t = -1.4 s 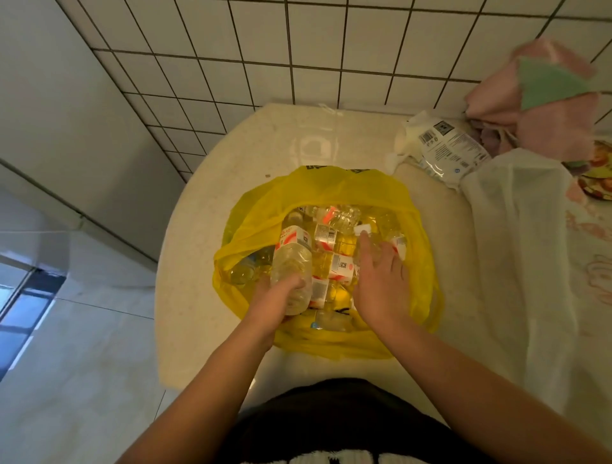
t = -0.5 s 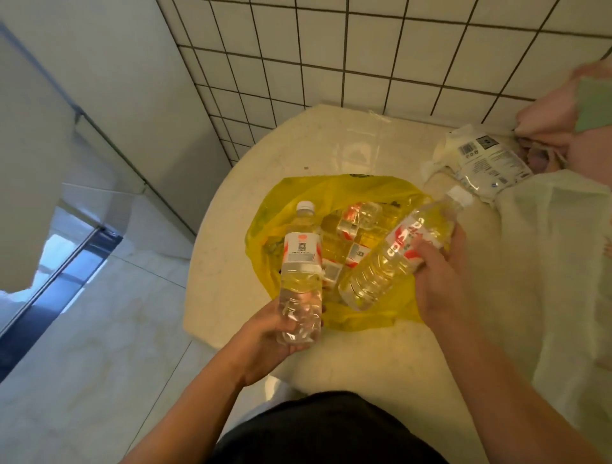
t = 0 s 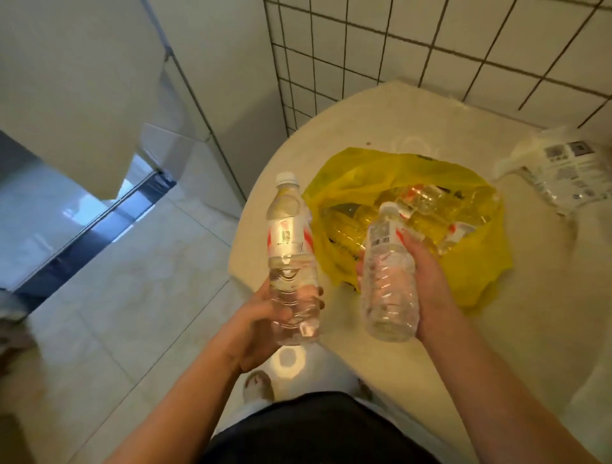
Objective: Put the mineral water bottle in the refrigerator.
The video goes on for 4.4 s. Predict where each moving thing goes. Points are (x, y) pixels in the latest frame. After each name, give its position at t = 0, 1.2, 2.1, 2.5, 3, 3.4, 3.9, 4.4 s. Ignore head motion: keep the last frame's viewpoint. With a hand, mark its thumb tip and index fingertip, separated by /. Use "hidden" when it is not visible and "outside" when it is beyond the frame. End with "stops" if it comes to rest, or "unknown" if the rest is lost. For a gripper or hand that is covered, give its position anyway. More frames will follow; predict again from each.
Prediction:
clear water bottle with red and white label: (291, 259) outside outside outside outside outside outside outside
clear water bottle with red and white label: (389, 273) outside outside outside outside outside outside outside
left hand: (303, 322)/(312, 278) outside outside outside outside outside outside outside
right hand: (399, 231)/(367, 243) outside outside outside outside outside outside outside

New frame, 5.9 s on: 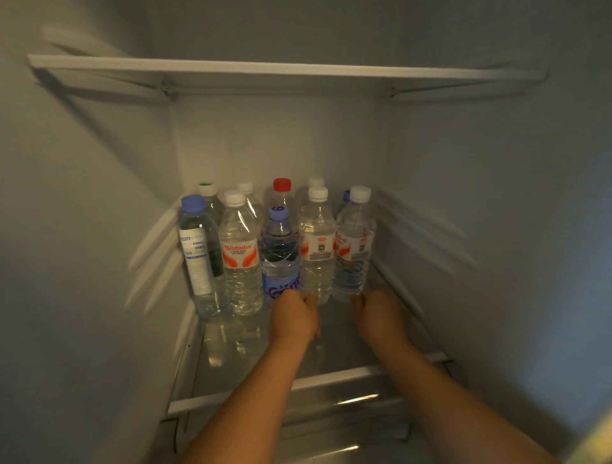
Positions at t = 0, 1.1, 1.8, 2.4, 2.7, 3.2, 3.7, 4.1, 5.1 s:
left hand: (311, 292)/(316, 313) outside/(283, 431) unknown
right hand: (356, 293)/(361, 306) outside/(359, 405) outside unknown

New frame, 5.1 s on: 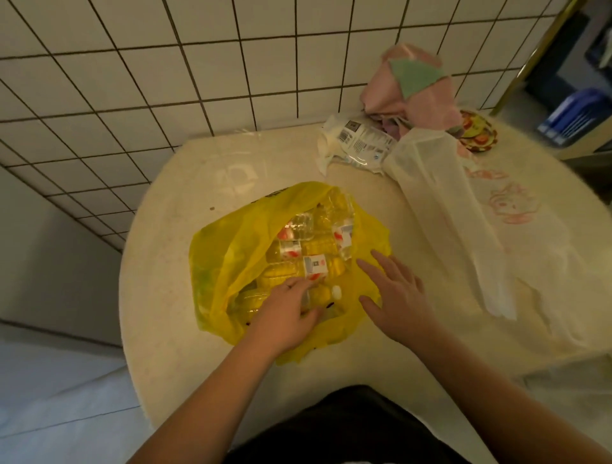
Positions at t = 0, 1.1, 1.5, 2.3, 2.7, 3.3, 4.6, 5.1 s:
clear water bottle with white label and black text: (298, 227) (298, 227) (300, 227) (303, 226) (283, 224) (275, 336) hidden hidden
clear water bottle with red and white label: (341, 228) (341, 228) (346, 237) (339, 229) (358, 247) (355, 265) hidden hidden
left hand: (324, 308)/(319, 278) (375, 311)/(365, 295) (319, 242)/(320, 217) (294, 244)/(303, 216) (302, 231)/(272, 203) (274, 350)/(276, 342) unknown
right hand: (361, 297)/(358, 258) (384, 278)/(379, 275) (355, 254)/(348, 227) (338, 247)/(357, 204) (360, 242)/(363, 236) (379, 256)/(380, 237) unknown

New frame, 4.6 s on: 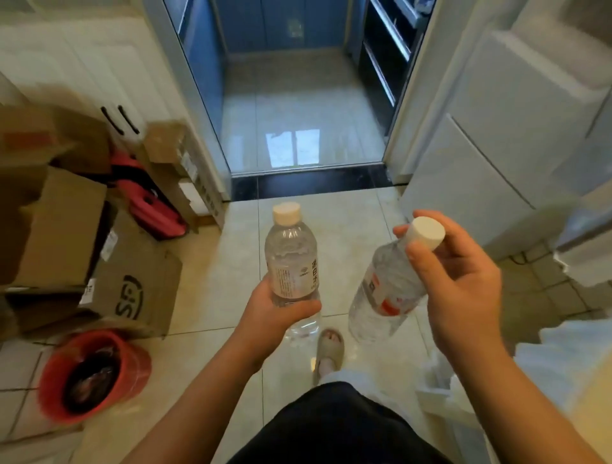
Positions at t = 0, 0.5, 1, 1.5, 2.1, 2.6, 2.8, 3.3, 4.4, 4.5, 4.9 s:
clear water bottle with white label and black text: (294, 273) (283, 147) (341, 95) (432, 70) outside outside outside outside outside stops
clear water bottle with red and white label: (390, 285) (348, 140) (392, 93) (472, 75) outside outside outside outside outside outside outside
left hand: (321, 305)/(308, 276) (305, 150)/(296, 142) (358, 79)/(349, 70) (439, 48)/(445, 38) outside outside outside outside outside outside outside
right hand: (415, 245)/(416, 216) (354, 72)/(354, 74) (400, 28)/(404, 22) (492, 5)/outside outside outside outside outside outside outside outside

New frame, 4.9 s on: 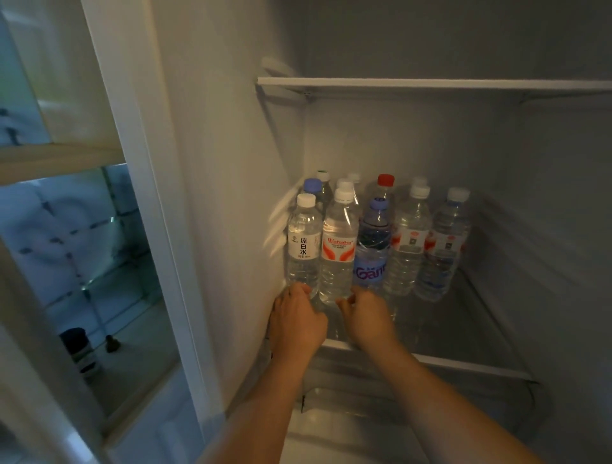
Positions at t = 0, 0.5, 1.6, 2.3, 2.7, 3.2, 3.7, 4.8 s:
clear water bottle with red and white label: (338, 247) (330, 237) (330, 237) hidden hidden hidden hidden hidden
left hand: (312, 311)/(310, 289) (312, 352)/(303, 328) unknown
right hand: (338, 299)/(343, 299) (343, 385)/(352, 343) unknown

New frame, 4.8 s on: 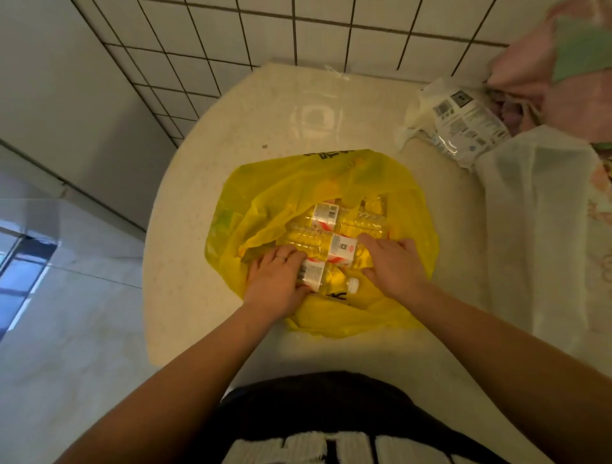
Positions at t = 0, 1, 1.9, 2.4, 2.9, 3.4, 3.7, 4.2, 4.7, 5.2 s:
clear water bottle with red and white label: (306, 274) (308, 268) (281, 387) outside outside outside outside outside outside outside
clear water bottle with red and white label: (335, 248) (379, 226) (424, 350) outside outside outside outside outside outside outside
left hand: (311, 282)/(304, 251) (311, 283)/(309, 252) (297, 389)/(256, 354) outside outside outside outside outside outside outside
right hand: (361, 268)/(360, 238) (407, 201)/(426, 212) (451, 287)/(454, 288) outside/(320, 437) outside unknown

